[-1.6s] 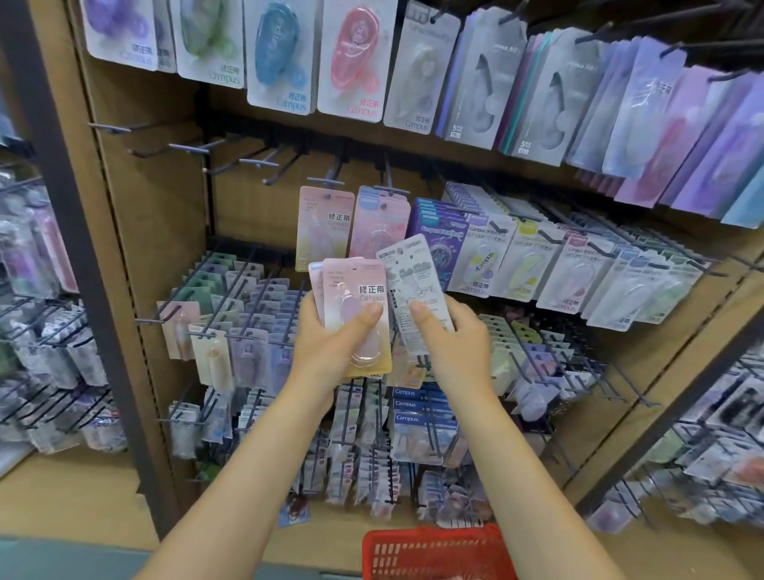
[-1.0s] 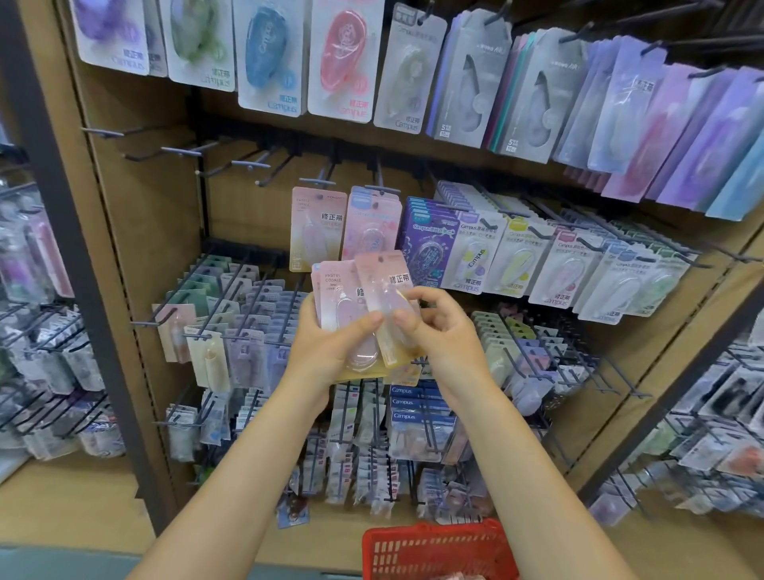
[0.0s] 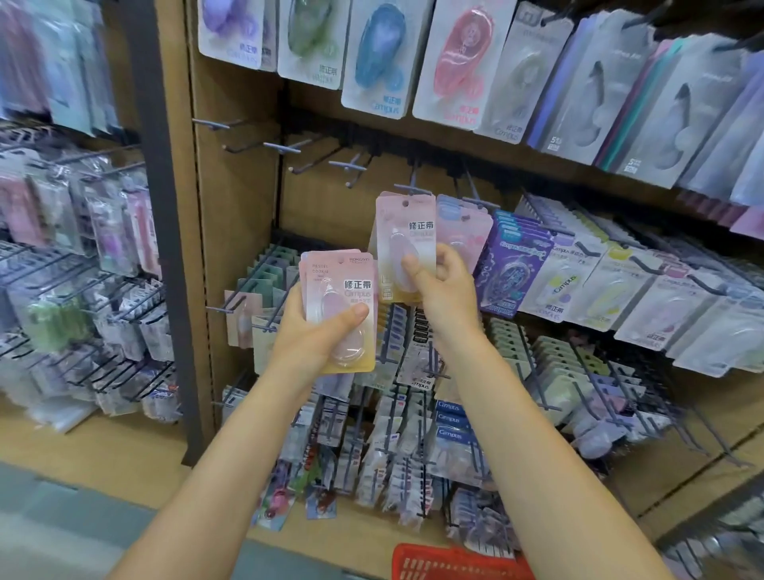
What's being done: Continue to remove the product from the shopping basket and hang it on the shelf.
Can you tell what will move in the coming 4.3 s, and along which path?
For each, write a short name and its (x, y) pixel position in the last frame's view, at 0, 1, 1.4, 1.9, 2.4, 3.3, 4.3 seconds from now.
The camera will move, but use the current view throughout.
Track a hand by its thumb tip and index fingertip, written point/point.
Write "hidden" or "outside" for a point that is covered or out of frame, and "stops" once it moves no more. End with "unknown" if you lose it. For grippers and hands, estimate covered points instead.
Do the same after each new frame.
pink-yellow correction tape pack: (406, 246) (375, 245) (375, 245) (375, 245) (375, 245) hidden hidden
pink-yellow correction tape pack: (341, 311) (316, 350) (361, 337) (396, 253) (388, 247) (365, 218) (365, 218)
pink-yellow correction tape pack: hidden hidden (330, 330) (331, 327) (321, 324) (378, 294) (397, 247)
left hand: (363, 305)/(332, 275) (358, 332)/(326, 312) (349, 306)/(339, 305) (325, 307)/(309, 288) (313, 307)/(298, 286) (338, 303)/(318, 282) (329, 304)/(294, 272)
right hand: (407, 251)/(414, 242) (356, 349)/(368, 358) (391, 336)/(381, 349) (418, 266)/(415, 267) (417, 261)/(414, 266) (390, 310)/(397, 308) (408, 254)/(417, 258)

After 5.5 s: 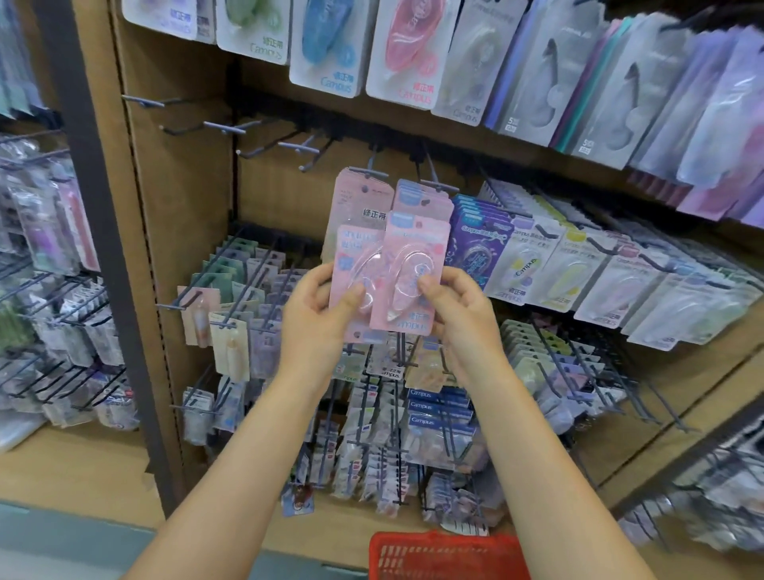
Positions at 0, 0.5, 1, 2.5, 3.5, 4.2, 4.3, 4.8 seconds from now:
pink patterned correction tape pack: (409, 274) (422, 246) (420, 243) (427, 198) hidden hidden hidden hidden
pink patterned correction tape pack: (357, 282) (352, 283) (359, 276) (425, 271) (420, 234) (420, 234) (420, 234) hidden
left hand: (359, 288)/(348, 266) (345, 283)/(336, 262) (352, 272)/(341, 252) (423, 257)/(412, 223) (387, 236)/(373, 204) (398, 285)/(387, 263) (421, 348)/(411, 330) outside
right hand: (419, 280)/(418, 277) (431, 250)/(431, 245) (428, 245)/(425, 249) (442, 256)/(439, 258) (415, 244)/(435, 201) (452, 283)/(463, 255) (478, 339)/(479, 320) outside

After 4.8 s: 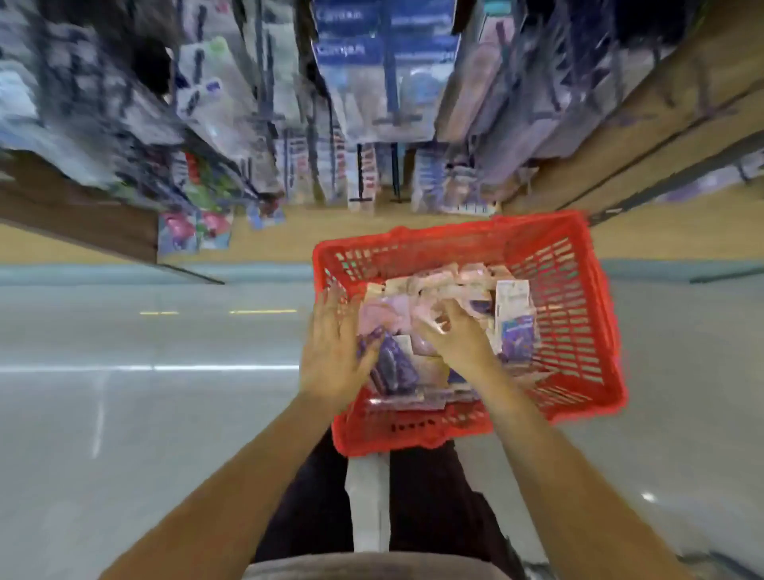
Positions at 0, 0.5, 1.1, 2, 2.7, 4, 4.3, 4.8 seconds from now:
purple correction tape pack: hidden hidden hidden (393, 336) hidden (437, 329) (434, 327) (462, 324)
purple correction tape pack: (392, 362) (392, 362) (374, 364) (411, 336) (480, 322) (487, 323) (480, 328) (509, 316)
white-backed correction tape pack: hidden hidden hidden hidden (434, 298) (419, 290) (419, 290) (436, 296)
pink-yellow correction tape pack: hidden hidden hidden hidden (468, 378) (400, 311) (401, 309) (437, 345)
left hand: (375, 334)/(348, 301) (377, 390)/(321, 350) (374, 401)/(310, 360) (401, 351)/(370, 330) (478, 338)/(453, 324) (429, 312)/(427, 301) (429, 309)/(420, 298) (443, 313)/(439, 301)
right hand: (414, 325)/(432, 318) (381, 363)/(403, 335) (349, 372)/(372, 344) (403, 325)/(406, 310) (466, 310)/(470, 298) (471, 320)/(464, 307) (467, 310)/(462, 312) (494, 300)/(493, 302)

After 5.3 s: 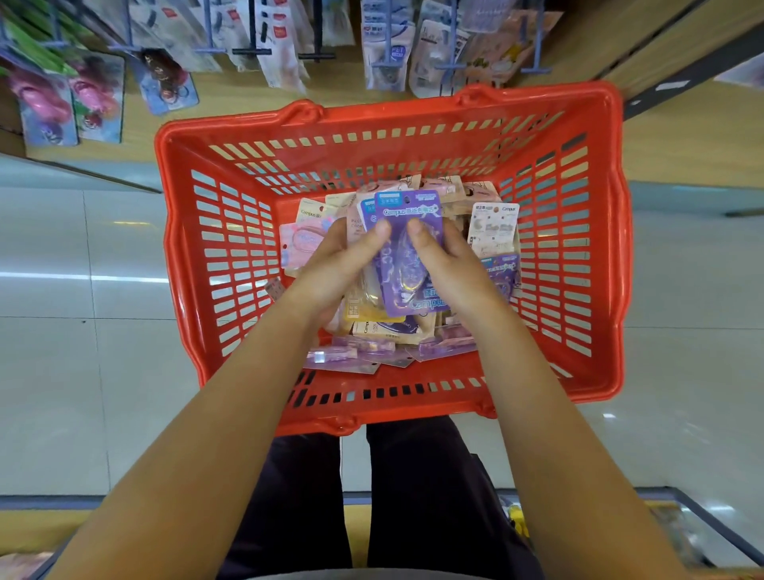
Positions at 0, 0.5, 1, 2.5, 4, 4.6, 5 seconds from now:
purple correction tape pack: (369, 215) hidden hidden (383, 229) hidden hidden hidden
purple correction tape pack: (409, 251) (372, 263) (338, 247) (335, 243) hidden hidden hidden
pink-yellow correction tape pack: (364, 293) (339, 312) (326, 306) hidden hidden hidden hidden
left hand: (397, 222)/(381, 218) (384, 261)/(358, 237) (352, 240)/(317, 228) (352, 249)/(325, 196) unknown
right hand: (410, 214)/(408, 210) (387, 237)/(381, 230) (385, 175)/(450, 173) (479, 203)/(522, 128) unknown

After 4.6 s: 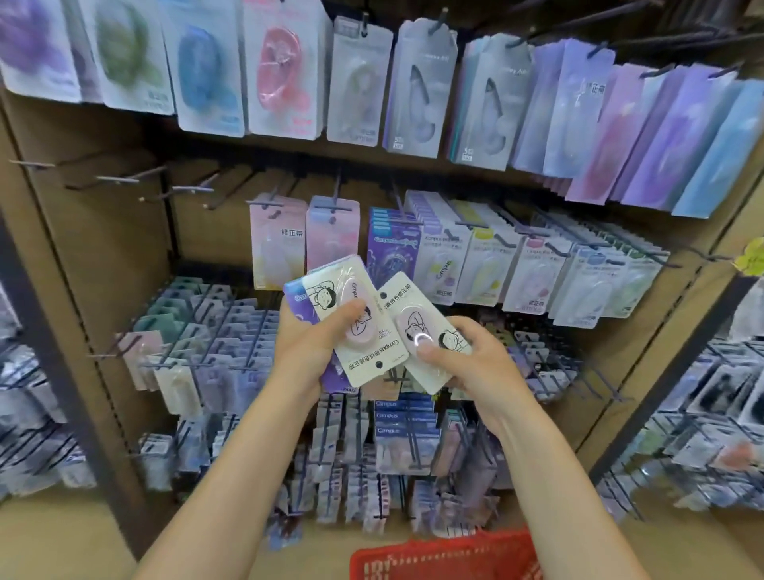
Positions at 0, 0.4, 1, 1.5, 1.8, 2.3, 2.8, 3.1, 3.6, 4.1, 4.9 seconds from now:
cream cartoon correction tape pack: (420, 331) (438, 299) (176, 245) (160, 243) (126, 225) stops
cream cartoon correction tape pack: (355, 319) (345, 317) (157, 325) (152, 320) (152, 322) (222, 282) (227, 286) (228, 275) (213, 297) (234, 239) (221, 267)
purple correction tape pack: hidden hidden hidden hidden hidden (34, 260) (52, 253) (54, 310) (57, 247) (64, 293) (47, 293)
purple correction tape pack: (308, 323) (298, 319) (90, 328) (90, 318) (91, 325) (173, 329) (166, 325) (154, 321) (135, 324) (126, 328) (127, 326)
left hand: (361, 309)/(343, 289) (360, 306)/(329, 282) (151, 311)/(147, 292) (145, 304)/(147, 288) (152, 305)/(141, 288) (202, 315)/(187, 289) (192, 318)/(178, 287) (173, 303)/(172, 284) (163, 304)/(133, 289) (146, 298)/(124, 295) (155, 298)/(111, 287)
right hand: (417, 349)/(427, 325) (438, 307)/(432, 318) (224, 260)/(229, 255) (217, 249)/(220, 254) (209, 273)/(230, 277) (218, 274)/(230, 284) (243, 267)/(253, 265) (251, 265)/(253, 266) (216, 291)/(234, 278) (241, 258)/(256, 251) (216, 278)/(224, 263)

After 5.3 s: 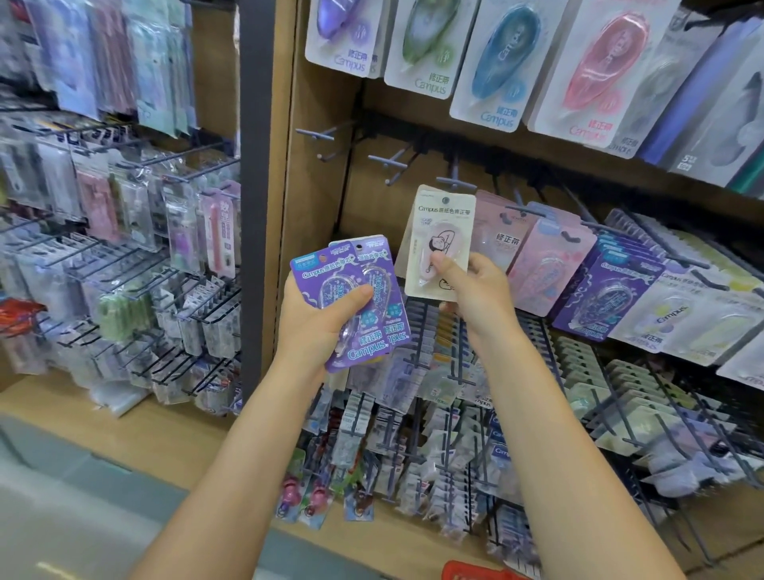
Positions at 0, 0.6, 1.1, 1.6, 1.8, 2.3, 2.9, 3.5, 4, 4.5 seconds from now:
purple correction tape pack: (382, 293) (421, 313) (576, 340) outside outside outside outside outside hidden hidden
purple correction tape pack: (339, 306) (375, 326) (461, 343) (503, 343) (515, 344) (537, 350) (603, 363) (643, 327) (634, 311) (634, 311)
white-backed correction tape pack: hidden hidden (487, 273) (534, 303) (545, 307) (569, 315) (616, 291) (555, 325) (561, 330) (639, 350)
pink-yellow correction tape pack: hidden hidden hidden hidden hidden hidden (556, 338) (525, 377) (520, 351) (537, 346)
left hand: (369, 289)/(333, 268) (393, 314)/(378, 290) (494, 338)/(470, 311) (536, 338)/(509, 310) (545, 339)/(519, 310) (569, 341)/(542, 314) (604, 350)/(581, 324) (547, 335)/(540, 313) (556, 344)/(532, 310) (551, 350)/(544, 329)
right hand: (435, 252)/(439, 250) (406, 318)/(419, 316) (509, 331)/(499, 328) (633, 336)/(627, 329) (643, 321)/(638, 313) (632, 323)/(669, 323) (595, 373)/(618, 355) (639, 332)/(651, 316) (648, 330)/(665, 335) (634, 349)/(630, 337)

